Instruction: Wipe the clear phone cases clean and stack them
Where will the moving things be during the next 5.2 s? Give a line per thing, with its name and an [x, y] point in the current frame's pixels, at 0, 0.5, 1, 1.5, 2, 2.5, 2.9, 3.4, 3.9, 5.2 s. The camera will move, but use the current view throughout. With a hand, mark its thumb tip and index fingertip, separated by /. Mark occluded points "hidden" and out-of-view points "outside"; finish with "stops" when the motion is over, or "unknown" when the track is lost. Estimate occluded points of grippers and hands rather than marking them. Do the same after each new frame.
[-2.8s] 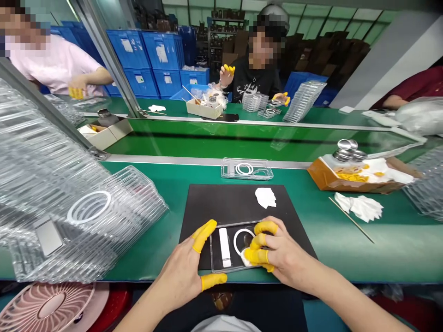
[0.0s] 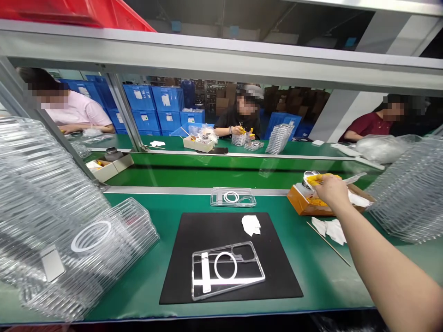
clear phone case with white ring: [227, 270] [228, 268] [249, 322] [249, 319] [249, 315] [244, 297] [239, 282] [240, 285] stops
white cleaning wipe: [313, 181] [295, 249] [281, 262] [205, 300] outside [264, 270] [278, 257] [270, 262] stops
right hand: [312, 174]/[317, 179] [298, 259]/[298, 247] [283, 263]/[284, 255] [224, 301]/[210, 301] outside [264, 268]/[264, 259] [278, 256]/[279, 248] [272, 261]/[271, 254] stops

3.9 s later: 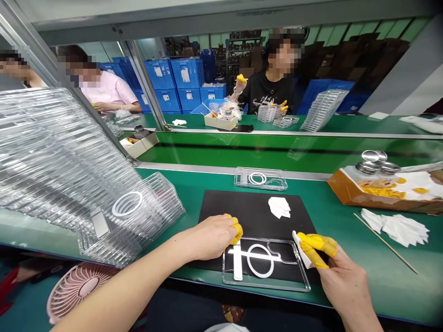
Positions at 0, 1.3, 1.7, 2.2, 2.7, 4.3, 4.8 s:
clear phone case with white ring: [264, 264] [266, 267] [266, 267] [266, 267] [265, 266] [248, 249] [256, 268]
white cleaning wipe: [302, 250] [301, 250] [301, 250] [302, 249] [301, 249] [367, 159] [347, 245]
left hand: [227, 238]/[231, 245] [239, 260]/[237, 264] [226, 253]/[231, 256] [225, 234]/[229, 240] [233, 235]/[239, 238] unknown
right hand: [304, 249]/[303, 242] [304, 250]/[303, 243] [305, 249]/[303, 240] [306, 249]/[304, 239] [304, 249]/[303, 240] [369, 161]/[377, 157] [360, 234]/[345, 234]

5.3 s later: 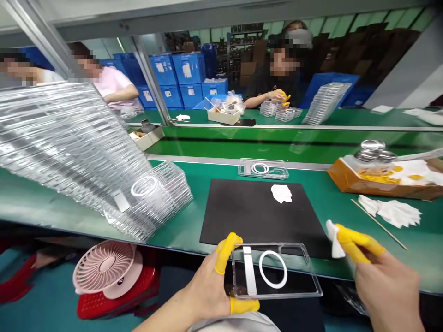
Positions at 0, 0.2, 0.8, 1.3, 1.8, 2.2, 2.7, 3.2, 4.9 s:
clear phone case with white ring: [275, 270] [269, 271] [271, 266] [271, 266] [263, 276] [270, 279] [293, 306] [275, 278] [141, 183]
white cleaning wipe: [334, 239] [271, 254] [271, 251] [260, 276] [273, 253] [329, 281] [393, 324] [278, 267] [333, 222]
left hand: [252, 308]/[238, 239] [253, 308]/[235, 239] [255, 311]/[223, 229] [252, 295]/[223, 227] [244, 299]/[218, 238] [243, 295]/[216, 236] [259, 326]/[244, 252] [260, 308]/[236, 243] [199, 225]/[201, 229]
right hand: [337, 240]/[340, 232] [286, 261]/[278, 256] [282, 266]/[273, 262] [282, 286]/[267, 280] [292, 265]/[278, 260] [342, 290]/[336, 282] outside/[409, 319] [302, 280]/[292, 276] [338, 232]/[341, 224]

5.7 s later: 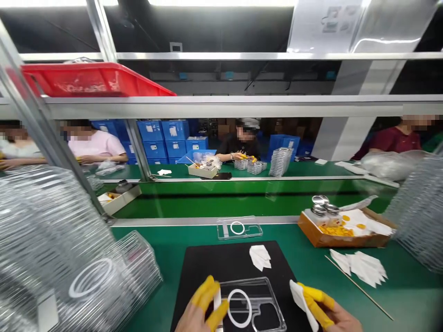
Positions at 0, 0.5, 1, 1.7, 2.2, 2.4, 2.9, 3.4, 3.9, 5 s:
white cleaning wipe: [302, 302] [334, 216] [305, 250] [238, 327] [251, 326] outside outside outside outside [259, 329]
right hand: [303, 311]/[301, 293] [341, 218]/[342, 215] unknown

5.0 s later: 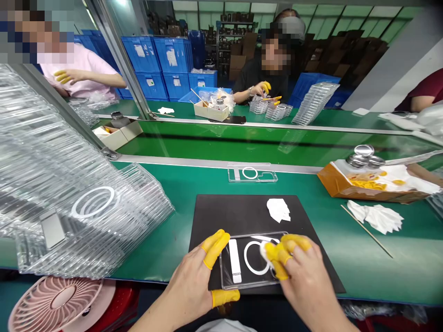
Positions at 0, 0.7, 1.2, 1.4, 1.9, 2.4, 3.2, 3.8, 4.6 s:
white cleaning wipe: [267, 253] [338, 273] [264, 268] [258, 273] [294, 250] [288, 247] [289, 247] [266, 267] [254, 266]
left hand: [228, 290]/[226, 233] [223, 277]/[223, 237] [226, 285]/[224, 234] [227, 285]/[225, 234] outside/[257, 331] [254, 329]/[263, 329] [262, 328]/[263, 330] [234, 293]/[228, 227] [234, 289]/[229, 228]
right hand: [269, 253]/[259, 254] [326, 271]/[318, 261] [264, 264]/[261, 269] [267, 263]/[264, 268] [296, 260]/[294, 253] [292, 259]/[288, 255] [293, 261]/[289, 256] [268, 266]/[274, 279] [271, 269]/[279, 281]

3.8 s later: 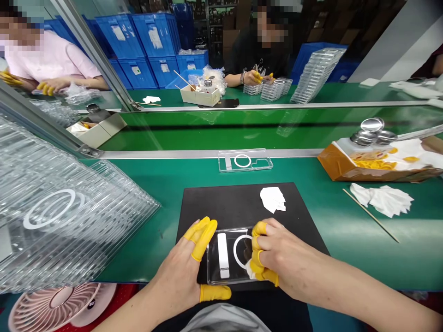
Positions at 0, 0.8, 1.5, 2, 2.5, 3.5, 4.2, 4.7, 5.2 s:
clear phone case with white ring: [242, 254] [242, 252] [245, 254] [228, 247] [208, 239] stops
white cleaning wipe: [251, 269] [238, 270] [248, 272] [267, 240] stops
orange cardboard supply box: [381, 160] [381, 160] [381, 160] [381, 160] [377, 162] [398, 198] [428, 213] stops
metal dispenser pump cap with flip lid: [366, 134] [366, 134] [366, 134] [366, 134] [366, 134] [391, 201] [406, 196] [391, 210] outside
left hand: [225, 288]/[215, 223] [224, 285]/[216, 224] [224, 285]/[219, 232] unknown
right hand: [260, 261]/[265, 275] [263, 264]/[270, 278] [261, 267]/[265, 280] [309, 207]/[310, 192] [341, 170]/[347, 167] [357, 203]/[371, 201] [385, 205]/[373, 177] [363, 217]/[387, 181] [361, 330]/[328, 247]

